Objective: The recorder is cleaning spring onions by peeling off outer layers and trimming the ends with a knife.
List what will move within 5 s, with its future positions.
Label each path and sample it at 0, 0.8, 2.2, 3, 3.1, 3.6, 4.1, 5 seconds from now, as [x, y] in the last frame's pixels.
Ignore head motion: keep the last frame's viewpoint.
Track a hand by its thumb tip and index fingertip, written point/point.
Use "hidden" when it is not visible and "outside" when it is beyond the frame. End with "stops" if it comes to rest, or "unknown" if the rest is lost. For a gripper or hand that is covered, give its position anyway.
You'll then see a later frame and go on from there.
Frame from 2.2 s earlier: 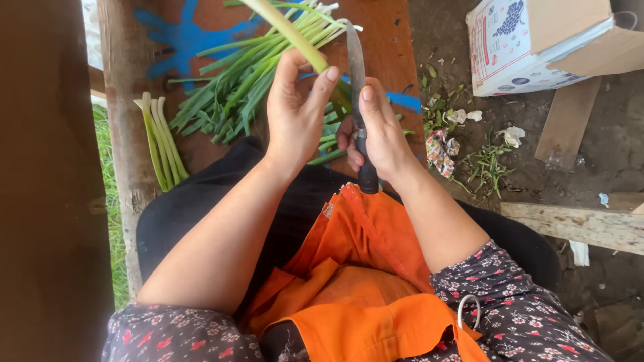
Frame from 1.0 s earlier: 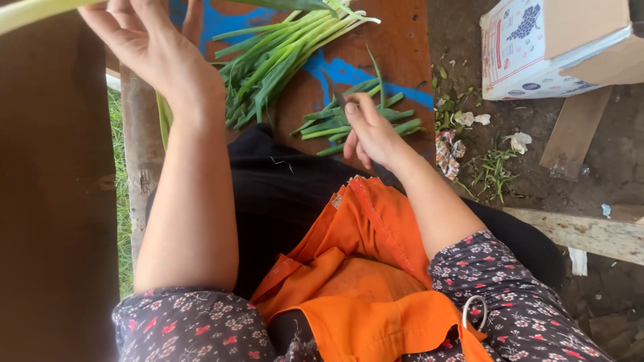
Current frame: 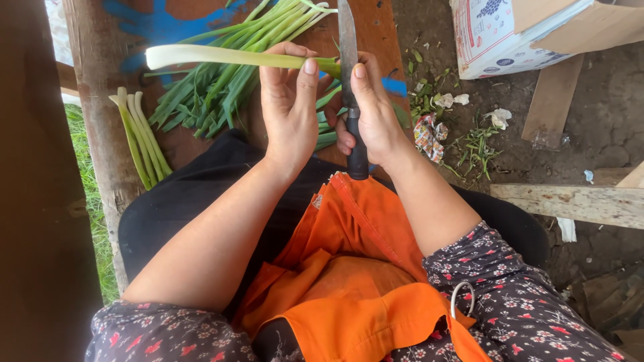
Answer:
black-handled knife: [351, 90] [340, 98] [303, 114] [306, 110] [306, 107] [394, 71] [354, 96] [343, 100]
thick spring onion: [267, 59] [262, 62] [128, 129] hidden hidden hidden hidden hidden
thin curved spring onion: hidden hidden hidden hidden hidden outside [298, 30] [305, 77]
left hand: [313, 67]/[304, 53] [313, 75]/[305, 64] [140, 160]/[132, 142] outside outside outside [323, 59]/[319, 49] [334, 90]/[330, 90]
right hand: [365, 63]/[339, 64] [354, 72]/[325, 112] [308, 116]/[311, 90] [310, 106]/[312, 82] [315, 105]/[316, 86] [418, 43]/[397, 23] [371, 61]/[332, 54] [354, 72]/[332, 88]

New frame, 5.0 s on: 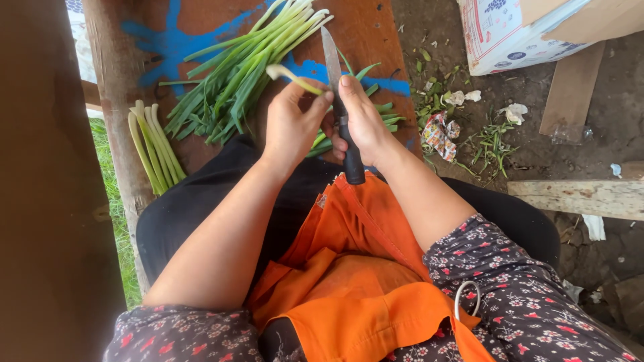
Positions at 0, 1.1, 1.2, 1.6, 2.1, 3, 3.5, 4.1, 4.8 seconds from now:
black-handled knife: [340, 105] [327, 117] [326, 117] [338, 125] [338, 124] [322, 119] [321, 119] [346, 133] [332, 101]
thin curved spring onion: [302, 83] [282, 83] [283, 81] [314, 73] [147, 142] hidden hidden hidden hidden
spring onion: hidden hidden hidden hidden hidden hidden [243, 15] [253, 6] [246, 70]
left hand: [330, 95]/[327, 95] [312, 93]/[306, 92] [313, 94]/[308, 92] [312, 99]/[310, 90] [145, 152]/[137, 146] [263, 49]/[256, 40] [247, 20]/[242, 20] [249, 15]/[257, 12] [253, 73]/[255, 64]
right hand: [349, 77]/[330, 93] [333, 94]/[318, 104] [332, 91]/[313, 123] [334, 100]/[327, 125] [336, 109]/[329, 109] [326, 115]/[321, 109] [327, 116]/[320, 110] [336, 106]/[324, 106] [334, 96]/[322, 75]

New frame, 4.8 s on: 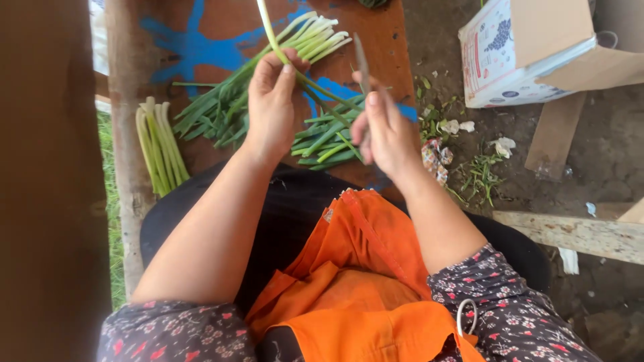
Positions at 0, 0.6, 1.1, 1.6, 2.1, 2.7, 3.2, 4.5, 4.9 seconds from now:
black-handled knife: [367, 99] [358, 113] [359, 120] [377, 115] [353, 110] [336, 119] hidden [403, 104] [423, 90]
spring onion: [285, 60] [308, 75] [319, 90] [339, 125] [100, 73] [161, 135] hidden hidden hidden
left hand: [290, 64]/[294, 55] [328, 83]/[326, 78] [345, 95]/[342, 94] [354, 113]/[348, 112] [118, 82]/[117, 80] [157, 155]/[154, 155] [239, 57]/[234, 32] unknown
right hand: [374, 93]/[359, 73] [371, 94]/[345, 96] [374, 97]/[351, 119] [387, 94]/[366, 116] [360, 111]/[356, 124] [340, 126]/[337, 109] [344, 124]/[342, 109] [415, 77]/[384, 95] [441, 70]/[422, 54]

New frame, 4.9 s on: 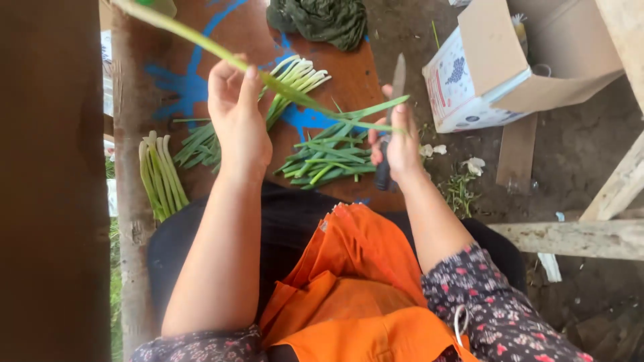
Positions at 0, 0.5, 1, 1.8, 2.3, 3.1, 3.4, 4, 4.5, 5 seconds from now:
black-handled knife: [391, 121] [343, 129] [339, 113] [356, 132] [343, 148] [349, 150] [347, 148] [347, 154] [354, 150] [387, 139]
long slender spring onion: [257, 75] [283, 98] [285, 107] [345, 199] [83, 105] [135, 176] hidden hidden hidden hidden
large spring onion: hidden hidden hidden hidden hidden hidden hidden [216, 34] outside [223, 79]
left hand: [251, 68]/[242, 59] [292, 100]/[286, 95] [315, 112]/[308, 106] [351, 164]/[355, 150] [84, 117]/[82, 100] [145, 170]/[141, 161] [250, 81]/[243, 78] [214, 46]/[207, 39] outside [249, 85]/[240, 77]
right hand: [404, 102]/[386, 89] [356, 112]/[334, 91] [355, 113]/[336, 122] [369, 114]/[346, 134] [350, 114]/[334, 146] [363, 121]/[342, 133] [362, 123]/[335, 156] [361, 123]/[344, 120] [363, 121]/[349, 121] [407, 120]/[387, 111]

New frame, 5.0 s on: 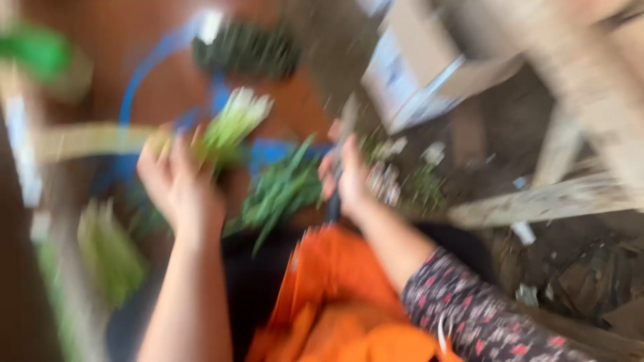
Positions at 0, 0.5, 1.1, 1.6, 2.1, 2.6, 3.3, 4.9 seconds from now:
black-handled knife: [340, 161] [289, 174] [286, 183] [298, 181] [267, 184] [279, 164] [283, 166] [252, 202]
large spring onion: [151, 141] [211, 153] [245, 152] [315, 184] [264, 171] [210, 157] [234, 175] hidden
left hand: [182, 141]/[171, 133] [229, 159]/[224, 151] [251, 160]/[248, 157] [285, 180]/[290, 169] [85, 141]/[81, 138] [212, 153]/[209, 150] [250, 164]/[243, 165] unknown
right hand: [354, 140]/[334, 133] [297, 158]/[278, 136] [288, 157]/[271, 160] [301, 151]/[293, 165] [275, 184]/[273, 180] [283, 161]/[266, 134] [286, 164]/[275, 155] [254, 202]/[255, 187]

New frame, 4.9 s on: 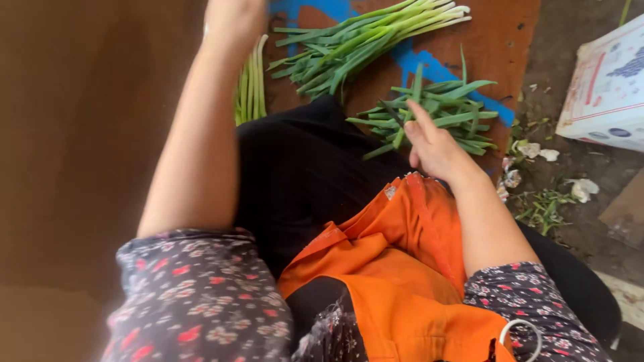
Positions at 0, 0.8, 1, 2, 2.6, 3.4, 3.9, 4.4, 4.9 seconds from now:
black-handled knife: [399, 121] [409, 109] [409, 108] [456, 108] [482, 93] [454, 106] [465, 102] [477, 98] [472, 97]
spring onion: hidden hidden hidden hidden outside [449, 73] outside [423, 46] [421, 66]
right hand: [405, 121]/[407, 109] [414, 111]/[411, 93] [414, 112]/[410, 95] [475, 93]/[453, 82] [515, 80]/[485, 48] [477, 85]/[451, 90] [439, 96]/[433, 101] [500, 92]/[486, 56] [490, 97]/[470, 79]

